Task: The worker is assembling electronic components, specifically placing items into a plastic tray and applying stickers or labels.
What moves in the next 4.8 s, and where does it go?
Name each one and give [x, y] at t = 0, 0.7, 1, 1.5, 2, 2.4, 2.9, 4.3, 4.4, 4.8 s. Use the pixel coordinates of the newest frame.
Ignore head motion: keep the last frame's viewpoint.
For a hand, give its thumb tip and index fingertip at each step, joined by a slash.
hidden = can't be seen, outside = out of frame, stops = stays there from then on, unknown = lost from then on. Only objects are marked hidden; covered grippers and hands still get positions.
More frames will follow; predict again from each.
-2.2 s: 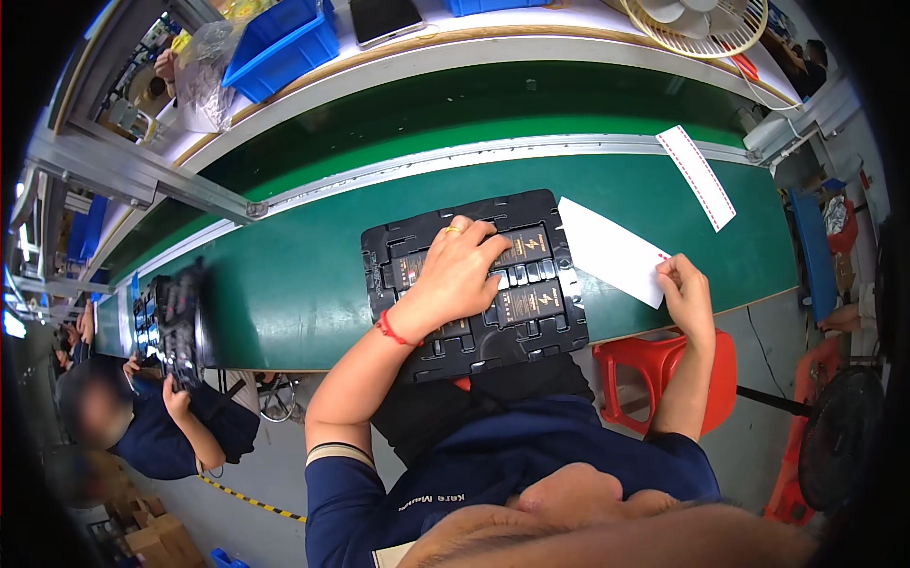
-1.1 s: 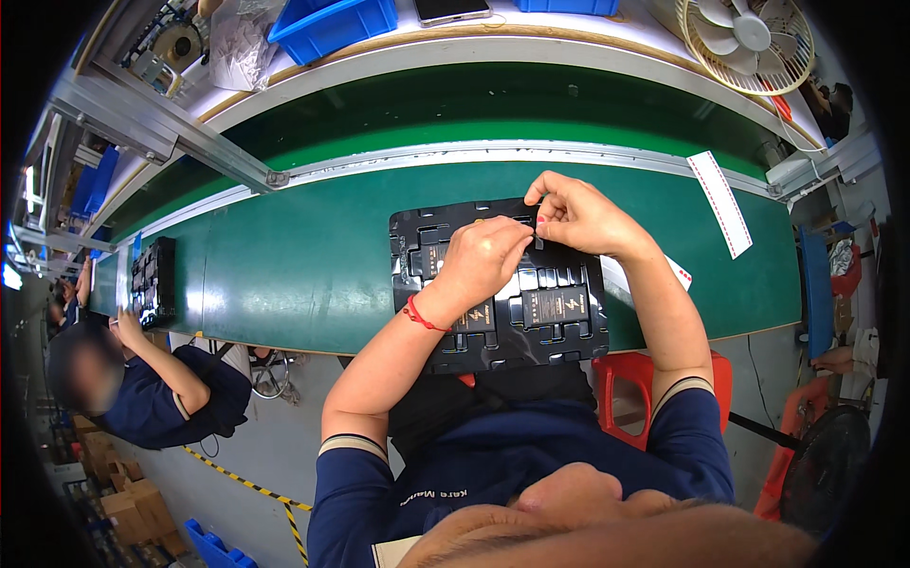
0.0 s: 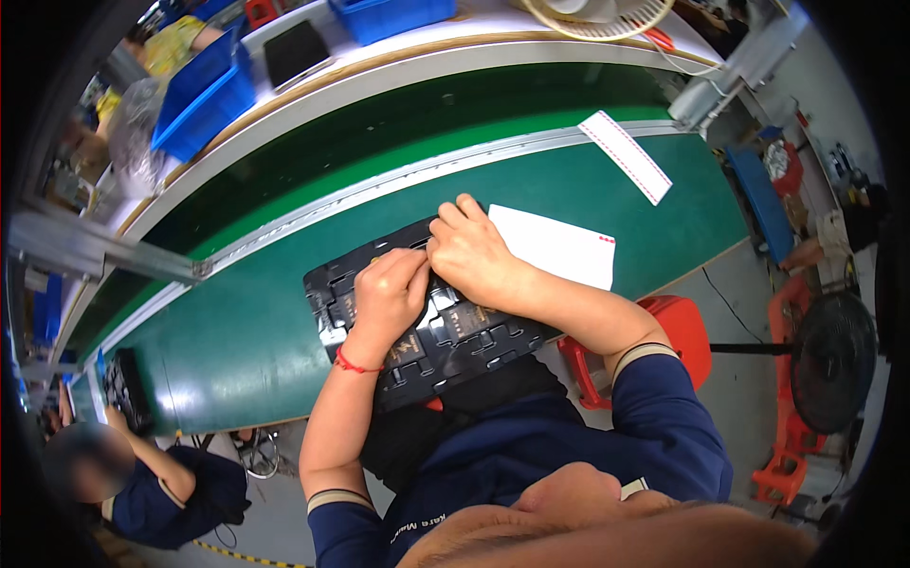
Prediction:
black phone battery: [473, 319] [473, 319] [473, 319] [477, 315] [481, 303] [483, 307] [485, 305] [220, 386] stops
left hand: [422, 264]/[425, 257] [441, 288]/[440, 280] [440, 286]/[436, 272] [462, 342]/[459, 330] [460, 325]/[460, 317] [454, 313]/[453, 308] [454, 312]/[453, 306] [410, 352]/[391, 336] [361, 351]/[333, 335] [360, 346]/[324, 326]
right hand: [444, 259]/[445, 250] [602, 248]/[603, 243] [613, 256]/[616, 255] [522, 316]/[469, 291] [511, 298]/[465, 240] [464, 287]/[432, 250] [463, 294]/[426, 256] [515, 292]/[525, 260] [514, 290]/[524, 257] [516, 281]/[519, 257]

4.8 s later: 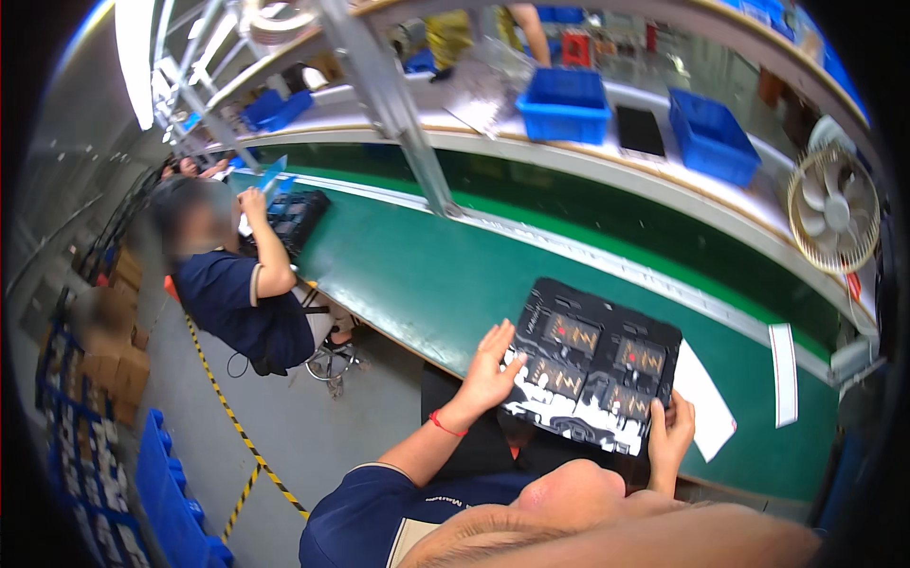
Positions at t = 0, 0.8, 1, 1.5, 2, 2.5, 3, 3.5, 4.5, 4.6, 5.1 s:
black plastic battery tray: [590, 366] [518, 304] [417, 290] [388, 270] stops
left hand: [523, 360]/[511, 325] [440, 324]/[440, 289] [371, 326]/[360, 305] [365, 308]/[347, 310] [474, 337]/[442, 307] [493, 344]/[474, 317] [485, 347]/[472, 328] [476, 344]/[463, 325] [498, 343]/[487, 321] [505, 341]/[501, 318] [543, 344]/[565, 323]
right hand: [655, 406]/[670, 391] [685, 383]/[684, 385] [681, 389]/[679, 393] [688, 390]/[687, 391] [683, 389]/[682, 391] [679, 389]/[679, 391] [674, 403]/[678, 406] [732, 427]/[738, 415] [740, 426]/[741, 426] [739, 420]/[740, 421] [723, 378]/[725, 379]

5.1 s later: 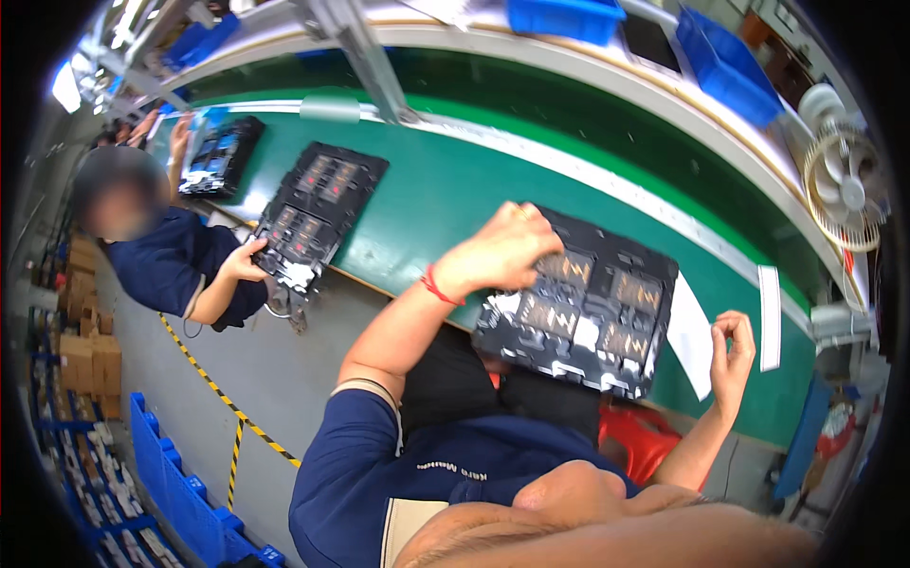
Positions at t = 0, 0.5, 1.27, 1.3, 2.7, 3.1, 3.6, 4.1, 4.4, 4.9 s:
black phone battery: [563, 267] [584, 257] [589, 242] [589, 240] [595, 256] [576, 254] [575, 274] [574, 274] [574, 274] [560, 270]
left hand: [529, 275]/[554, 252] [554, 266]/[564, 248] [565, 248]/[567, 241] [564, 247]/[566, 241] [567, 256]/[567, 252] [551, 245]/[551, 239] [554, 257]/[554, 252] stops
right hand: [719, 329]/[721, 331] [631, 250]/[634, 222] [628, 236]/[627, 221] [627, 236]/[626, 220] [636, 238]/[633, 223] [591, 214]/[591, 190] [570, 242]/[572, 210] [572, 246]/[571, 208] [572, 249]/[571, 208] [566, 251]/[573, 247]

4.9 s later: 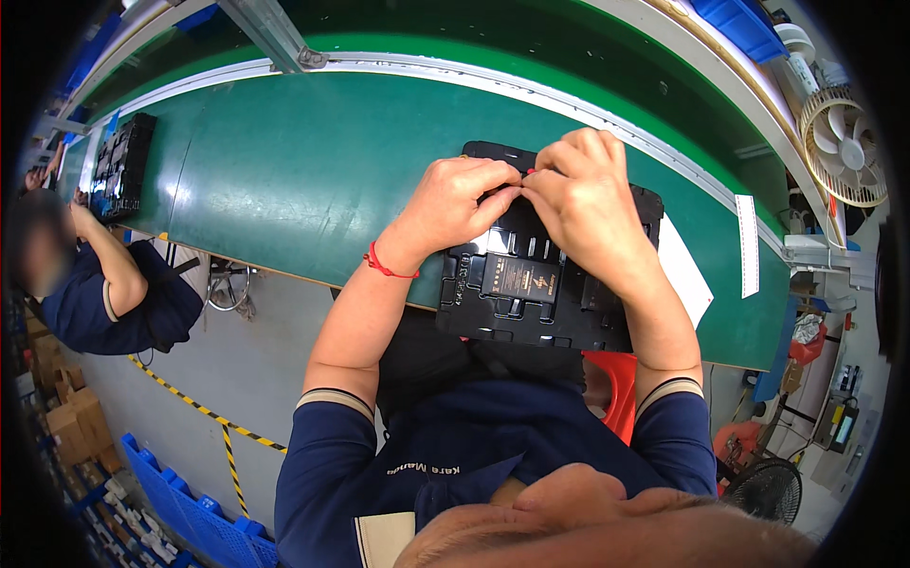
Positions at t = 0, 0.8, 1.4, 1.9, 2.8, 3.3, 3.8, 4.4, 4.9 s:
black phone battery: [611, 233] [611, 233] [611, 233] [618, 237] [627, 237] [629, 241] [627, 229] [610, 223] [631, 238]
white sticker backing sheet: [685, 277] [685, 277] [685, 277] [685, 277] [685, 277] [685, 277] [685, 277] [685, 277] [663, 299]
left hand: [513, 193]/[514, 185] [499, 224]/[499, 212] [569, 230]/[574, 221] [585, 245]/[604, 223] [602, 219]/[606, 213] [603, 221]/[608, 215] [603, 210]/[610, 205] [598, 219]/[601, 210] [580, 232]/[587, 229]
right hand: [536, 191]/[544, 185] [702, 283]/[707, 273] [702, 308]/[707, 309] [733, 299]/[733, 302] [621, 210]/[622, 180] [622, 215]/[623, 185] [631, 210]/[638, 207] [617, 233]/[621, 217] [629, 334]/[667, 307]

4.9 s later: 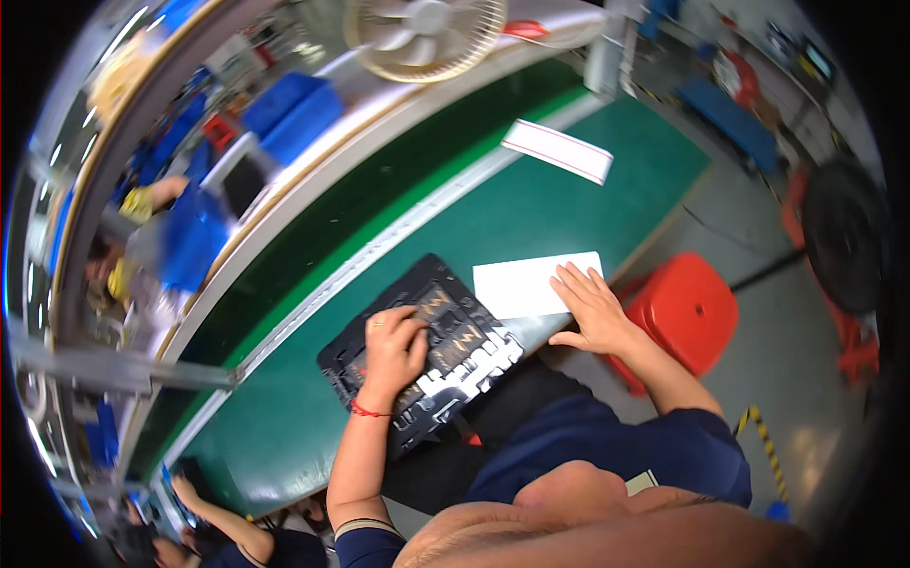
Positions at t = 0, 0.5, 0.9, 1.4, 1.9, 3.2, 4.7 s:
white sticker backing sheet: [533, 285] [594, 299] hidden hidden hidden hidden hidden
white sheet of red-tabbed stickers: [559, 151] [559, 151] [559, 151] [537, 146] [520, 169] [354, 341] [360, 359]
left hand: [421, 332]/[422, 326] [400, 342]/[401, 331] [405, 346]/[404, 335] [431, 338]/[430, 329] [424, 318]/[420, 305] [362, 337]/[334, 321] [375, 352]/[367, 345]
right hand: [555, 329]/[555, 279] [598, 301]/[600, 297] [668, 266]/[670, 264] [546, 157]/[569, 139] [534, 161]/[542, 148] [377, 312]/[357, 304] [385, 323]/[378, 323]

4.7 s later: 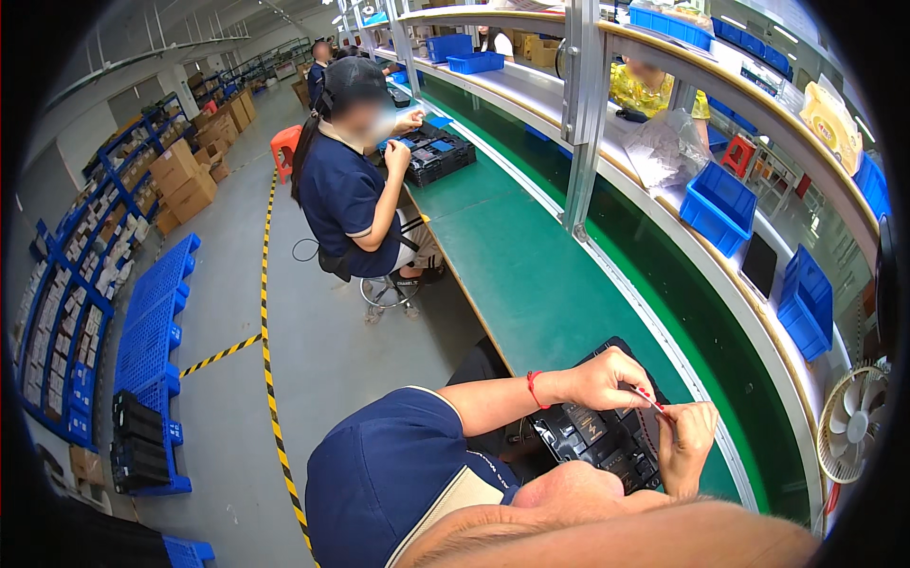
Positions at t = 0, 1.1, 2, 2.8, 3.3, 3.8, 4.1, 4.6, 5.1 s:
white sheet of red-tabbed stickers: [651, 406] [645, 431] [650, 435] [656, 425] [672, 407] [720, 482] [700, 511] [704, 514] [712, 493]
left hand: [641, 408]/[647, 402] [639, 399]/[643, 398] [635, 394]/[640, 390] [634, 384]/[638, 380] [621, 359]/[623, 361] [603, 336]/[607, 337] [599, 361]/[603, 360] [575, 357]/[578, 355] [576, 378]/[581, 372]
right hand: [663, 417]/[669, 415] [650, 431]/[668, 422] [661, 438]/[679, 418] [677, 444]/[698, 425] [696, 435]/[716, 423] [733, 522]/[747, 516] [709, 533]/[725, 524] [718, 475]/[719, 471] [707, 481]/[707, 480]

